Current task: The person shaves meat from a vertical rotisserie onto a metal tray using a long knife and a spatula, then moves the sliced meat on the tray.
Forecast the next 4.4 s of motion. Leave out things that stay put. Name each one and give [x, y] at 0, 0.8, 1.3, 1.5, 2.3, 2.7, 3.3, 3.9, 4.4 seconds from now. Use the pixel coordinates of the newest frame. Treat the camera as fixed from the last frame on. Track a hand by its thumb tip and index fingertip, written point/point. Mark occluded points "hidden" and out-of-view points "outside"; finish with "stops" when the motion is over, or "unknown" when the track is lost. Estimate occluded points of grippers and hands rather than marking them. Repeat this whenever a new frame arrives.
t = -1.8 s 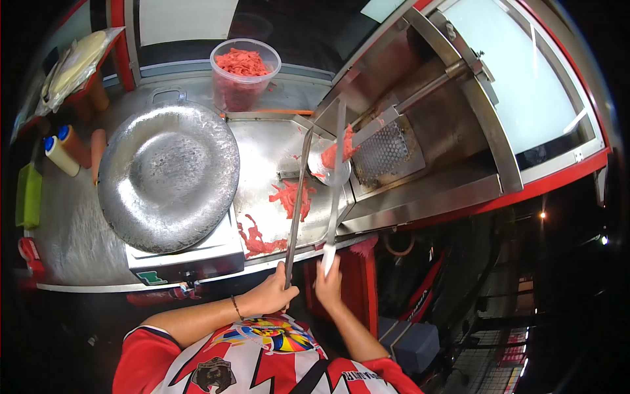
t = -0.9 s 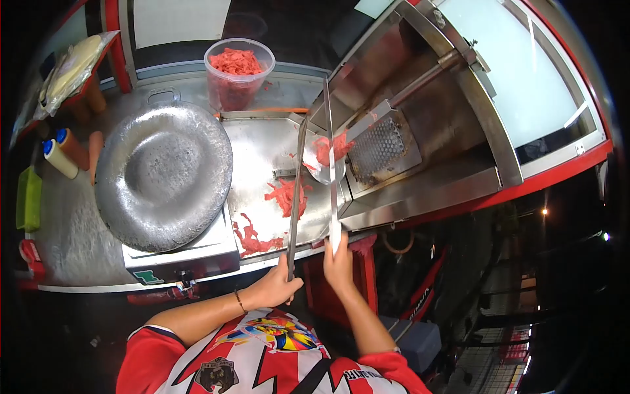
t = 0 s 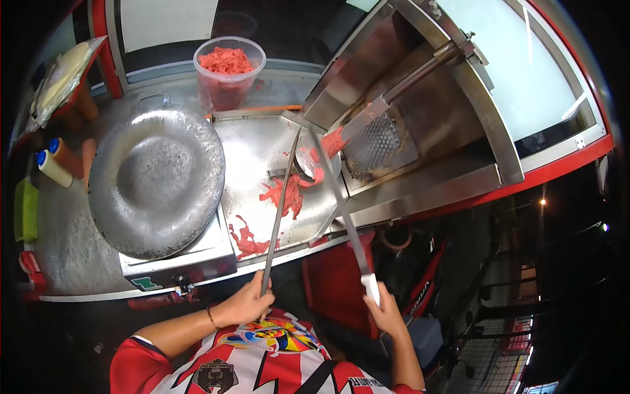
long knife with white handle: [346, 217] [328, 154] [333, 142] [330, 183] [340, 227] [342, 138] [327, 172] [347, 225] [342, 141]
long narrow metal spatula: [280, 212] [289, 209] [291, 208] [292, 200] [278, 212] [288, 214] [291, 197] [290, 192] [289, 214]
left hand: [272, 295]/[268, 288] [292, 290]/[284, 280] [296, 291]/[288, 281] [297, 281]/[289, 272] [271, 295]/[268, 285] [288, 297]/[283, 288] [295, 278]/[285, 266] [291, 268]/[284, 253] [291, 299]/[284, 290]
right hand: [365, 297]/[369, 288] [318, 236]/[325, 231] [329, 217]/[337, 209] [327, 256]/[334, 247] [360, 305]/[363, 295] [327, 217]/[336, 212] [319, 251]/[327, 241] [366, 301]/[373, 291] [329, 220]/[337, 214]

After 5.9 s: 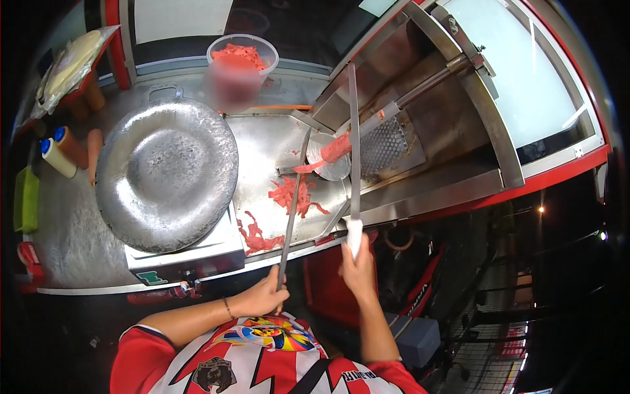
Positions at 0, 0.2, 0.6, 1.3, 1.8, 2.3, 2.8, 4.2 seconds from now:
long knife with white handle: [355, 163] [351, 129] [335, 160] [357, 171] [340, 172] [341, 196] [356, 233] [344, 158]
long narrow metal spatula: [292, 210] [297, 212] [300, 205] [293, 198] [293, 210] [295, 202] [296, 193] [294, 206]
left hand: [287, 293]/[282, 284] [297, 295]/[289, 286] [304, 284]/[295, 274] [285, 279]/[277, 269] [288, 292]/[280, 280] [294, 283]/[283, 273] [289, 276]/[285, 263] [291, 285]/[287, 277]
right hand: [345, 245]/[351, 239] [331, 207]/[339, 200] [330, 232]/[338, 230] [345, 255]/[353, 250] [326, 244]/[333, 237] [343, 274]/[352, 268] [370, 303]/[376, 293] [323, 234]/[330, 226]

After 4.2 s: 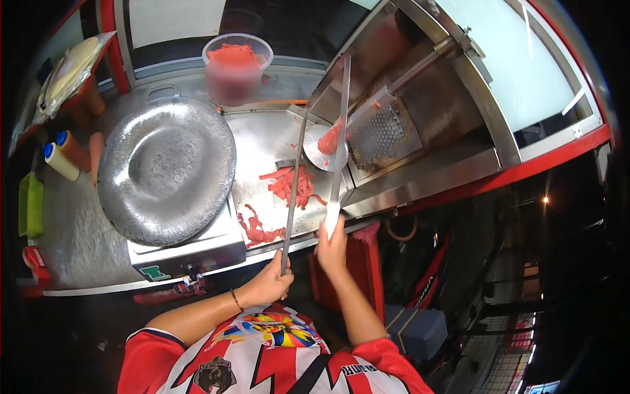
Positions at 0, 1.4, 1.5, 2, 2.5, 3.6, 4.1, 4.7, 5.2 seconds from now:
long knife with white handle: [341, 148] [336, 185] [333, 167] [355, 223] [346, 120] [356, 220] [345, 119] [338, 196] [344, 226]
long narrow metal spatula: [292, 197] [297, 183] [297, 184] [293, 184] [293, 204] [295, 184] [290, 207] [293, 190] [280, 201]
left hand: [292, 276]/[288, 268] [298, 262]/[292, 247] [299, 262]/[290, 242] [290, 262]/[286, 253] [291, 290]/[287, 281] [294, 266]/[291, 257] [286, 293]/[282, 283] [290, 268]/[287, 259] [268, 284]/[265, 276]
right hand: [323, 224]/[330, 217] [333, 256]/[341, 248] [334, 242]/[341, 236] [371, 281]/[377, 273] [330, 193]/[338, 189] [377, 292]/[383, 282] [330, 192]/[338, 189] [344, 269]/[354, 263] [366, 300]/[371, 292]

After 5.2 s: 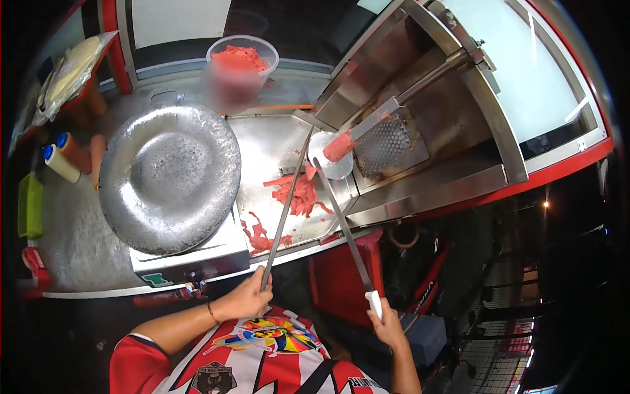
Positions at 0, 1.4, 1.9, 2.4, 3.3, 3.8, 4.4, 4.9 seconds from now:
long knife with white handle: [348, 234] [348, 202] [366, 201] [355, 130] [335, 178] [347, 138] [338, 186] [357, 226]
long narrow metal spatula: [285, 210] [299, 191] [289, 207] [294, 212] [299, 195] [297, 208] [301, 193] [299, 188]
left hand: [272, 292]/[269, 284] [295, 270]/[283, 243] [277, 288]/[272, 280] [289, 295]/[282, 284] [297, 274]/[286, 254] [296, 292]/[289, 281] [301, 273]/[289, 250] [294, 266]/[289, 252]
right hand: [368, 308]/[373, 300] [359, 276]/[368, 271] [372, 289]/[376, 282] [336, 203]/[345, 198] [328, 255]/[336, 248] [333, 212]/[339, 206] [341, 261]/[348, 257] [375, 298]/[381, 288]

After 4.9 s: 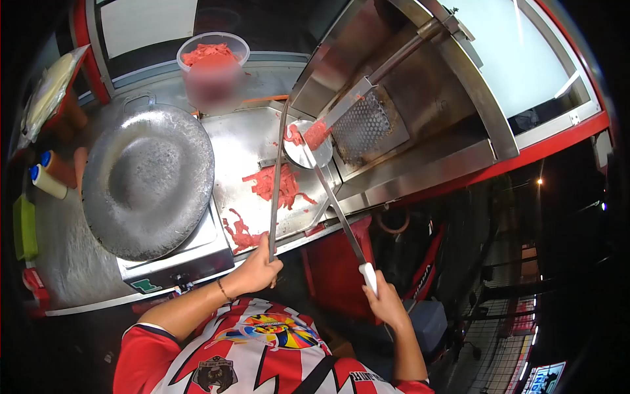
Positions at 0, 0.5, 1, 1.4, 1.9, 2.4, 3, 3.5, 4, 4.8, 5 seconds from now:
long knife with white handle: [341, 215] [329, 131] [319, 145] [314, 160] [343, 205] [320, 154] [340, 216] [319, 116] [321, 183] [329, 129] [320, 154]
long narrow metal spatula: [277, 180] [274, 206] [277, 199] [279, 188] [267, 203] [276, 199] [277, 182] [276, 205] [278, 186] [275, 206] [275, 203]
left hand: [277, 261]/[272, 247] [278, 292]/[271, 281] [281, 282]/[275, 273] [284, 271]/[278, 259] [262, 292]/[260, 282] [280, 283]/[274, 273] [280, 265]/[273, 245] [280, 292]/[275, 282] [282, 272]/[278, 260] [277, 296]/[271, 284] [277, 290]/[270, 280]
right hand: [364, 288]/[371, 277] [317, 210]/[324, 205] [310, 226]/[317, 221] [319, 239]/[328, 234] [367, 286]/[372, 279] [308, 233]/[316, 226] [364, 292]/[370, 284] [313, 191]/[322, 187] [334, 256]/[343, 248] [321, 208]/[330, 205] [314, 233]/[322, 228]

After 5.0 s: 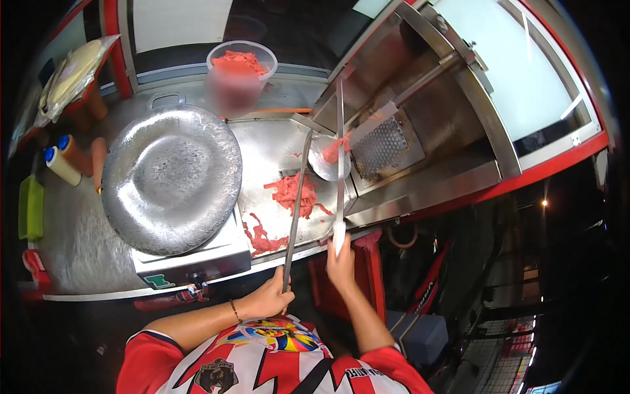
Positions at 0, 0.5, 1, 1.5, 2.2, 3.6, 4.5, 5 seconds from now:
long knife with white handle: [341, 167] [360, 220] [350, 134] [350, 145] [342, 163] [349, 221] [348, 143] [336, 181]
long narrow metal spatula: [296, 211] [295, 209] [296, 212] [299, 208] [296, 212] [299, 194] [294, 217] [297, 212]
left hand: [292, 293]/[286, 284] [288, 291]/[284, 281] [292, 294]/[285, 283] [295, 291]/[286, 279] [292, 295]/[282, 283] [300, 274]/[286, 252] [289, 301]/[283, 291] [294, 294]/[287, 283]
right hand: [330, 242]/[338, 237] [372, 298]/[377, 291] [333, 208]/[341, 204] [337, 219]/[344, 215] [323, 240]/[330, 233] [358, 291]/[365, 283] [333, 215]/[339, 212] [329, 255]/[339, 251]

